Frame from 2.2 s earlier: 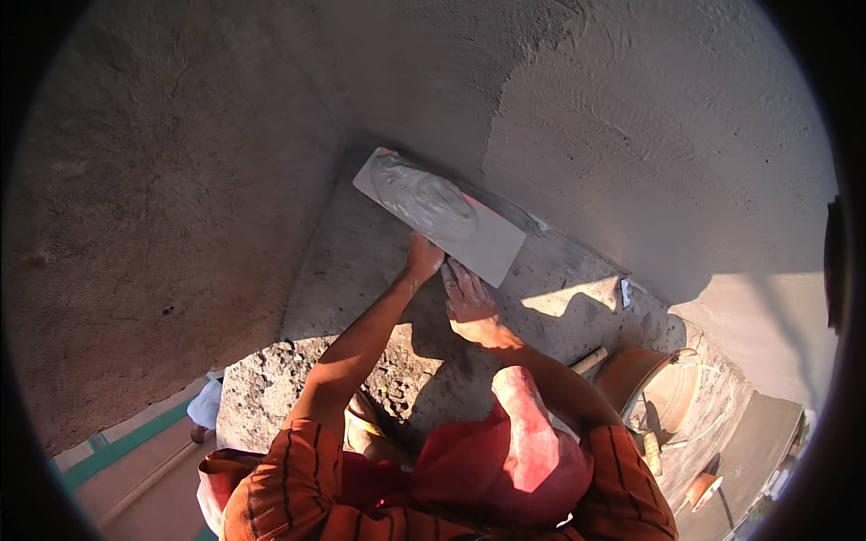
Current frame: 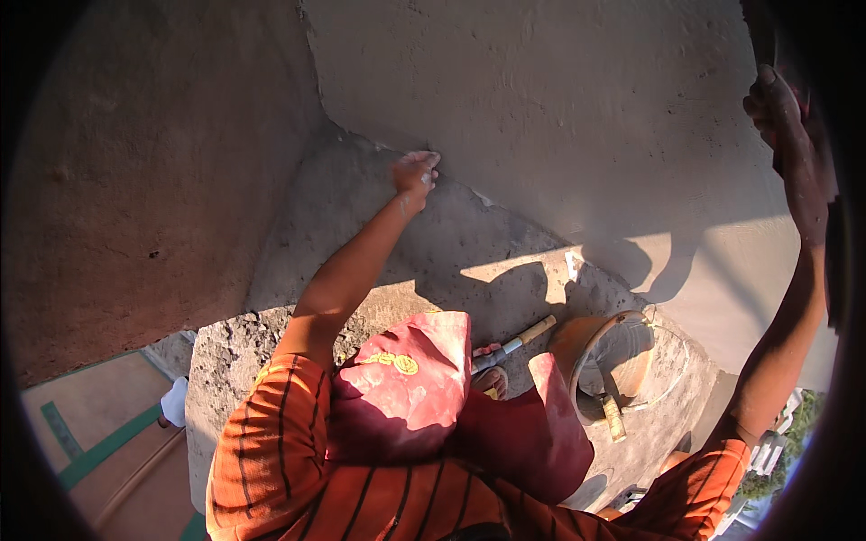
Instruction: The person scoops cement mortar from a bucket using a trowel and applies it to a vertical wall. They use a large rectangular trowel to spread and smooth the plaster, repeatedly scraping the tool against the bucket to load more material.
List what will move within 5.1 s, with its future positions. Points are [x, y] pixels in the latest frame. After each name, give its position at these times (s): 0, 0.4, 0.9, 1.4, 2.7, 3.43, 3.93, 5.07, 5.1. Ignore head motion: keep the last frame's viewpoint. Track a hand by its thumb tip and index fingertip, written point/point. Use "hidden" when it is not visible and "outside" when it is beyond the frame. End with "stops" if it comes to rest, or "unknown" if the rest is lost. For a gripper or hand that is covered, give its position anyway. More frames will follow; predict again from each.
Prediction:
large rectangular plastering trowel: [771, 61] outside [532, 14] [501, 18] hidden [421, 186] [408, 155] hidden hidden
left hand: [412, 157]/[410, 159] [424, 151]/[424, 153] [422, 156]/[421, 156] [420, 152]/[420, 153] [371, 266]/[365, 250] [58, 346]/[41, 340] [61, 343]/[50, 332] [197, 539]/[190, 510] outside/[196, 530]
right hand: [704, 47]/[700, 34] [550, 86]/[554, 48] [525, 91]/[534, 52] [495, 108]/[500, 70] unknown

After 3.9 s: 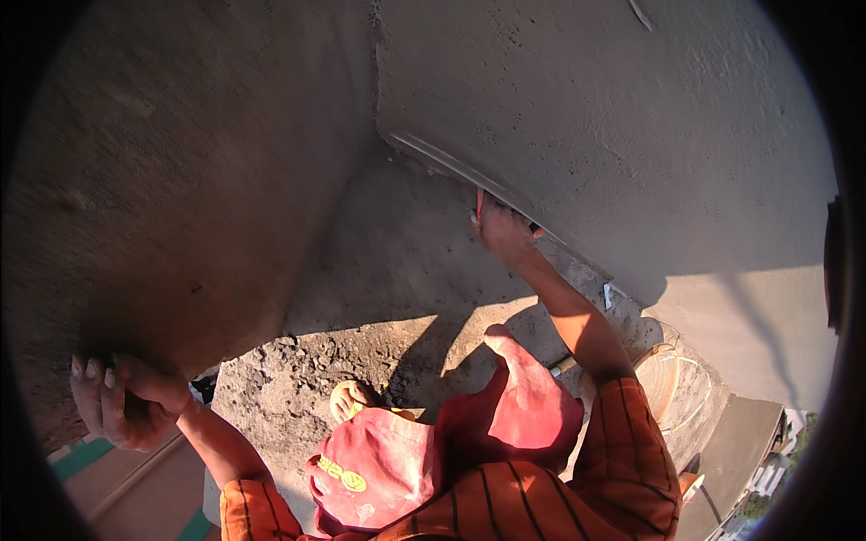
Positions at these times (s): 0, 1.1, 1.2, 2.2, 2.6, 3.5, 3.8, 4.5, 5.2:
large rectangular plastering trowel: [467, 181] hidden hidden hidden hidden [582, 379] [586, 328] [673, 375] [671, 398]
small wooden-handled trowel: [634, 431] [634, 431] [634, 431] [634, 431] [634, 431] [646, 413] [612, 406] [604, 436] [599, 455]
orange bucket of mortar: [656, 390] [656, 390] [656, 390] [656, 390] [656, 390] [656, 390] [656, 390] [654, 428] [653, 442]
left hand: [113, 376]/[104, 371] [219, 527]/[217, 504] [218, 538]/[219, 518] [179, 450]/[186, 426] [147, 536]/[143, 499] [586, 409]/[581, 398] [585, 370]/[584, 363] [653, 410]/[654, 402] [660, 431]/[657, 423]

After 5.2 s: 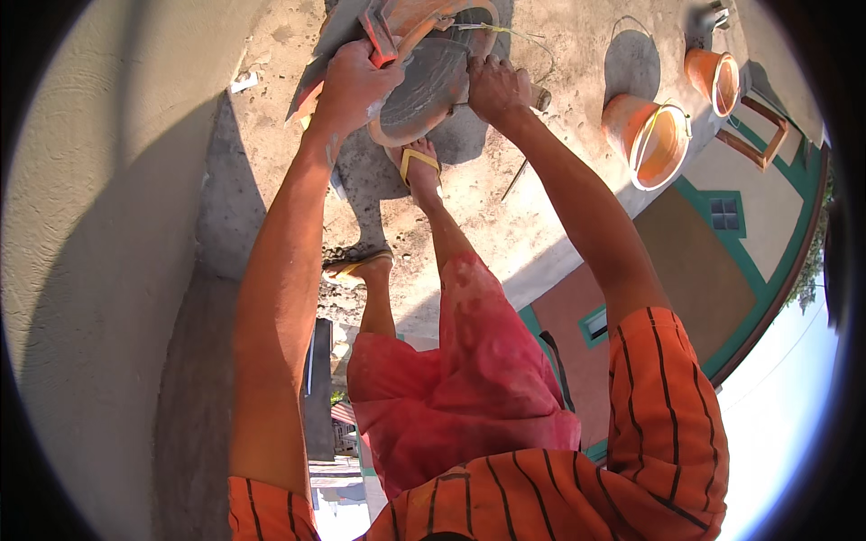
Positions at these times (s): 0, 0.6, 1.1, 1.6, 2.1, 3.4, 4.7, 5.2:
large rectangular plastering trowel: [345, 41] [319, 68] [346, 57] [254, 155] [287, 231] [342, 188] outside [164, 479]
small wooden-handled trowel: [467, 89] [456, 64] [401, 101] [372, 84] [389, 124] [457, 126] hidden [354, 266]
orange bucket of mortar: [430, 70] [410, 97] [420, 85] [377, 35] stops
left hand: [400, 69]/[396, 57] [420, 68]/[406, 46] [373, 76]/[373, 61] [297, 170]/[286, 155] [292, 246]/[297, 238] [313, 233]/[311, 213] outside [170, 486]/[162, 476]
right hand: [478, 79]/[481, 62] [453, 88]/[458, 76] [412, 127]/[418, 103] [409, 143]/[410, 123] [414, 206]/[420, 177] [422, 203]/[414, 167] outside [304, 534]/[279, 528]

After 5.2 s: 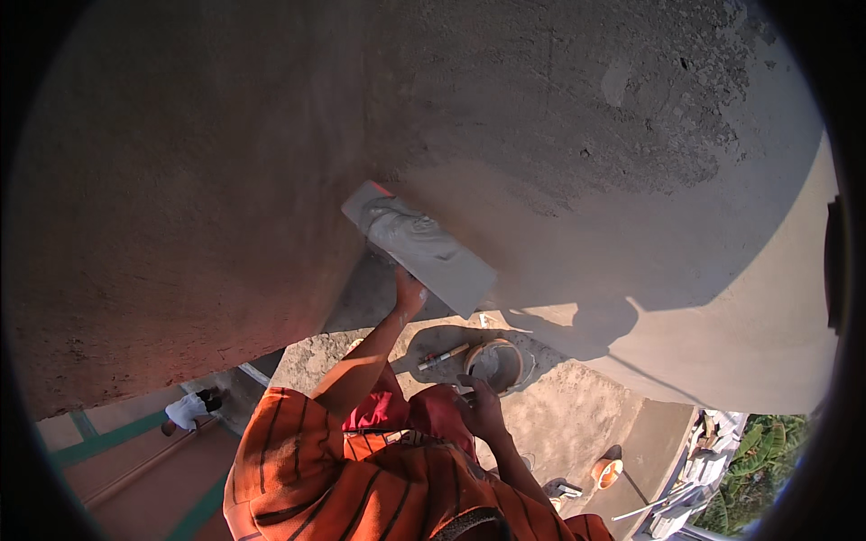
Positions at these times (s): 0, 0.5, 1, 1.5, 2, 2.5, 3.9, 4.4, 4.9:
large rectangular plastering trowel: [419, 248] [422, 210] [446, 158] [732, 39] [427, 95] [586, 136] [376, 185] [427, 233] [465, 238]
small wooden-handled trowel: [468, 394] [474, 386] [480, 378] stops
left hand: [433, 266]/[429, 255] [428, 222]/[432, 221] [448, 172]/[455, 170] outside unknown
right hand: [456, 397]/[463, 381] [429, 273]/[434, 247] [450, 200]/[462, 185] [749, 38]/[735, 45] [367, 131]/[366, 141] [523, 160]/[522, 164] [358, 204]/[360, 208] [393, 241]/[391, 244] [427, 240]/[427, 243]

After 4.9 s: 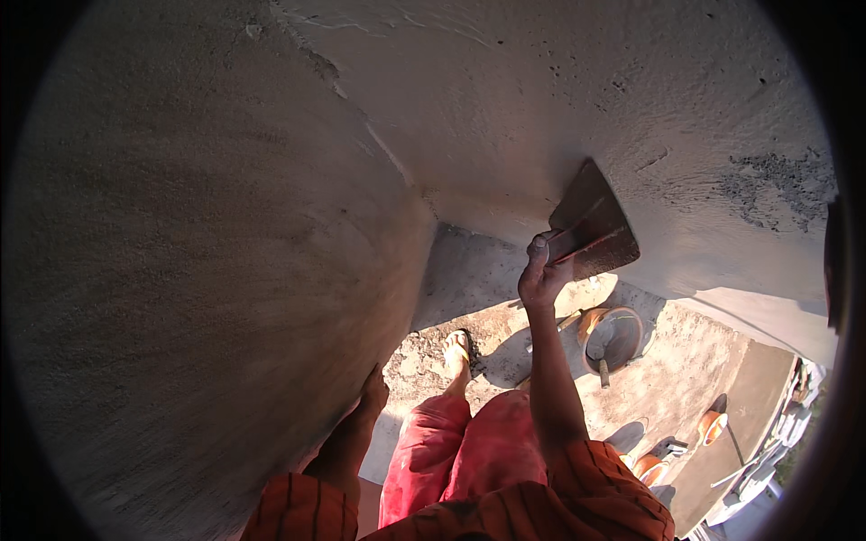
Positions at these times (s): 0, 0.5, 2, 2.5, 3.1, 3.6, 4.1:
large rectangular plastering trowel: [593, 225] [462, 86] [537, 218] [487, 197] [483, 210] [488, 246] [485, 228]
left hand: [383, 397]/[387, 389] [390, 403]/[395, 395] [467, 421]/[464, 405] [466, 426]/[463, 410] [464, 425]/[461, 410] [465, 419]/[464, 403] [467, 411]/[466, 399]
right hand: [536, 238]/[535, 239] [407, 170]/[419, 164] [502, 230]/[498, 236] [456, 221]/[458, 219] [467, 227]/[467, 230] [483, 258]/[486, 243] [485, 249]/[494, 231]

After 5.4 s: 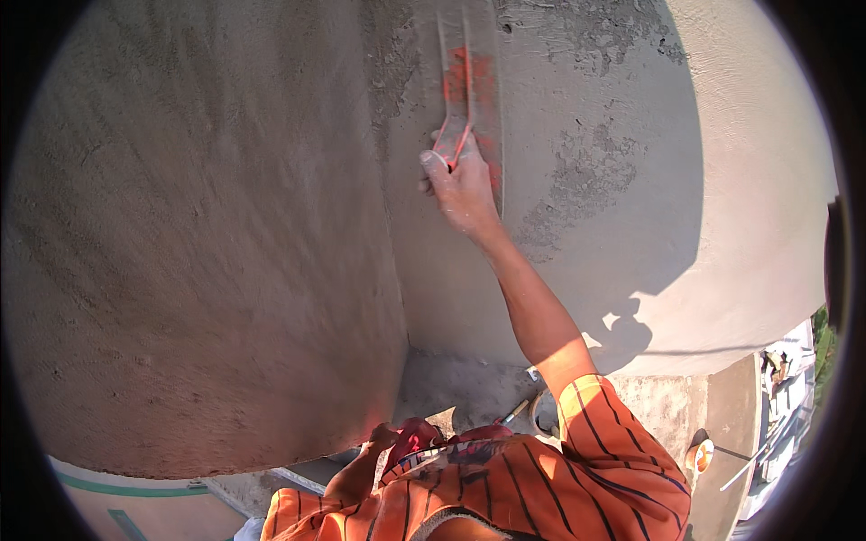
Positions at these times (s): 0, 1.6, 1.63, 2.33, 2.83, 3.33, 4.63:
large rectangular plastering trowel: [463, 97] [510, 165] [528, 157] [410, 99] [619, 245] [510, 374] [560, 394]
small wooden-handled trowel: [548, 424] [548, 424] [548, 424] [548, 424] [548, 424] [548, 424] [569, 426]
orange bucket of mortar: [545, 414] [545, 414] [545, 414] [545, 414] [545, 414] [545, 414] [567, 420]
right hand: [438, 157]/[453, 142] [447, 188]/[464, 176] [448, 178]/[462, 168] [389, 134]/[407, 120] [615, 256]/[613, 253] [509, 390]/[503, 395] [567, 432]/[570, 432]

